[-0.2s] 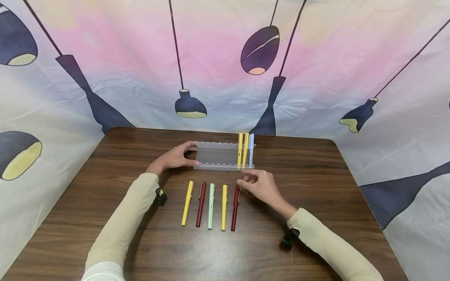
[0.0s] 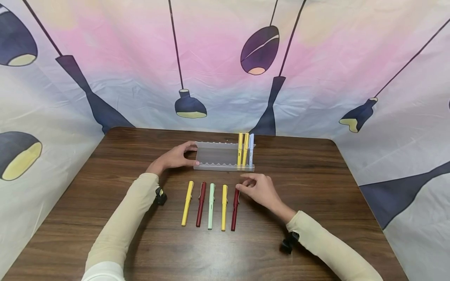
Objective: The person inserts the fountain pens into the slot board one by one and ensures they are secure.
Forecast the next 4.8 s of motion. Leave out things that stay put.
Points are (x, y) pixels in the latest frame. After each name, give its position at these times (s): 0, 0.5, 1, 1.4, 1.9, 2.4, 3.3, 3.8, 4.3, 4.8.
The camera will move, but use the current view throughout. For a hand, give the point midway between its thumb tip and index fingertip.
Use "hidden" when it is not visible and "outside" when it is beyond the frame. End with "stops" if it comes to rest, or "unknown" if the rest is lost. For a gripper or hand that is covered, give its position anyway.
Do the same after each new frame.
dark red fountain pen: (235, 208) (235, 208) (235, 208) (235, 208) (237, 207) (238, 200) (237, 180) (238, 165) (238, 155) (237, 148)
right hand: (233, 182) (230, 189) (227, 190) (227, 191) (229, 189) (229, 181) (229, 159) (231, 148) (232, 139) (231, 134)

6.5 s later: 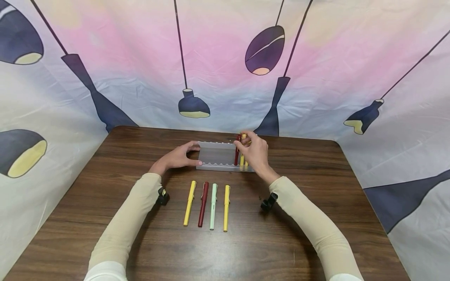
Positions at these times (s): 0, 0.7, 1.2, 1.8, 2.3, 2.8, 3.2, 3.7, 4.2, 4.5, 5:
right hand: (231, 137) (232, 134) (231, 133) (234, 139) (234, 150) (227, 171) (223, 180) (219, 187) stops

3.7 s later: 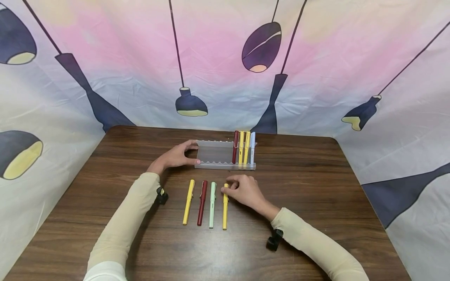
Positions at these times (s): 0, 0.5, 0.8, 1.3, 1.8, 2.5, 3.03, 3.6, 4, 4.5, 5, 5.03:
yellow fountain pen: (225, 206) (226, 206) (226, 207) (226, 206) (227, 205) (230, 201) (233, 188) (235, 172) (235, 160) (233, 149) (232, 146) (232, 146)
right hand: (218, 186) (216, 188) (216, 188) (217, 188) (218, 186) (220, 180) (224, 168) (227, 152) (227, 142) (226, 133) stops

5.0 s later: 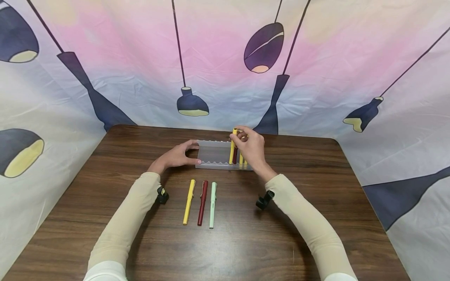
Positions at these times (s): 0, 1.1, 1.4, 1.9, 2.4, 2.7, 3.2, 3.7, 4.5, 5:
right hand: (226, 131) (222, 137) (222, 137) (221, 136) (221, 137) (223, 134) (223, 133) (224, 132) (226, 144) (223, 162)

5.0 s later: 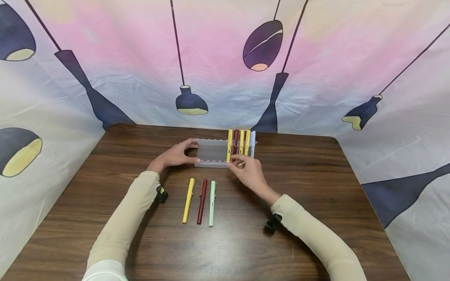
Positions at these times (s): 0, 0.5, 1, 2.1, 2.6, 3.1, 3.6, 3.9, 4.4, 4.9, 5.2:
mint green fountain pen: (212, 203) (212, 203) (212, 203) (213, 203) (215, 203) (223, 196) (232, 181) (232, 173) (230, 158) (227, 149) (226, 145)
right hand: (223, 161) (216, 175) (207, 182) (204, 185) (207, 184) (215, 178) (223, 162) (223, 153) (223, 140) (221, 133) (220, 131)

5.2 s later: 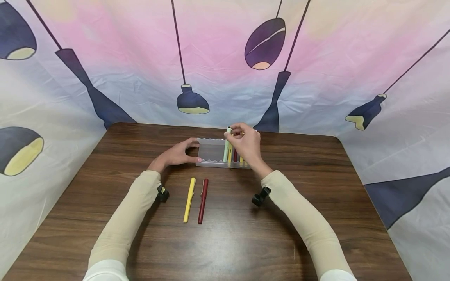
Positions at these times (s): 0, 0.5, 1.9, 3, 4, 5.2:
right hand: (221, 131) (219, 132) (217, 134) (218, 130) (224, 142) (217, 177)

